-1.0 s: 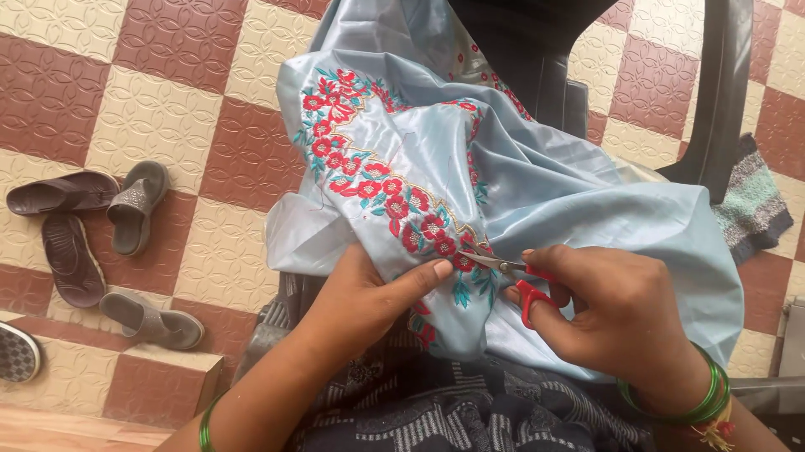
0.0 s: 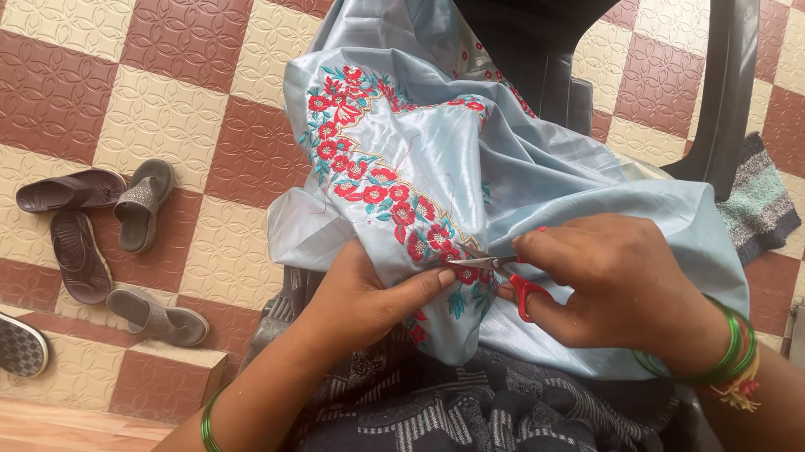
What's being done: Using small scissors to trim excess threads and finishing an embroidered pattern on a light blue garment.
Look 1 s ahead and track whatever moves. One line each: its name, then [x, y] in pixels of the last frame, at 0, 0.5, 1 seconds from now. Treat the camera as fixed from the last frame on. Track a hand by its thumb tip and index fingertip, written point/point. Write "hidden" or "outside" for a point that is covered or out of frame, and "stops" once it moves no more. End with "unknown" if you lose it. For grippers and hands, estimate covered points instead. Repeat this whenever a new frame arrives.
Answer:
small red-handled scissors: [502, 269] [551, 258] [499, 276]
left hand: [445, 279]/[449, 255] [435, 273]/[434, 231] [435, 294]/[442, 260]
right hand: [519, 287]/[523, 254] [554, 280]/[568, 253] [511, 291]/[524, 261]

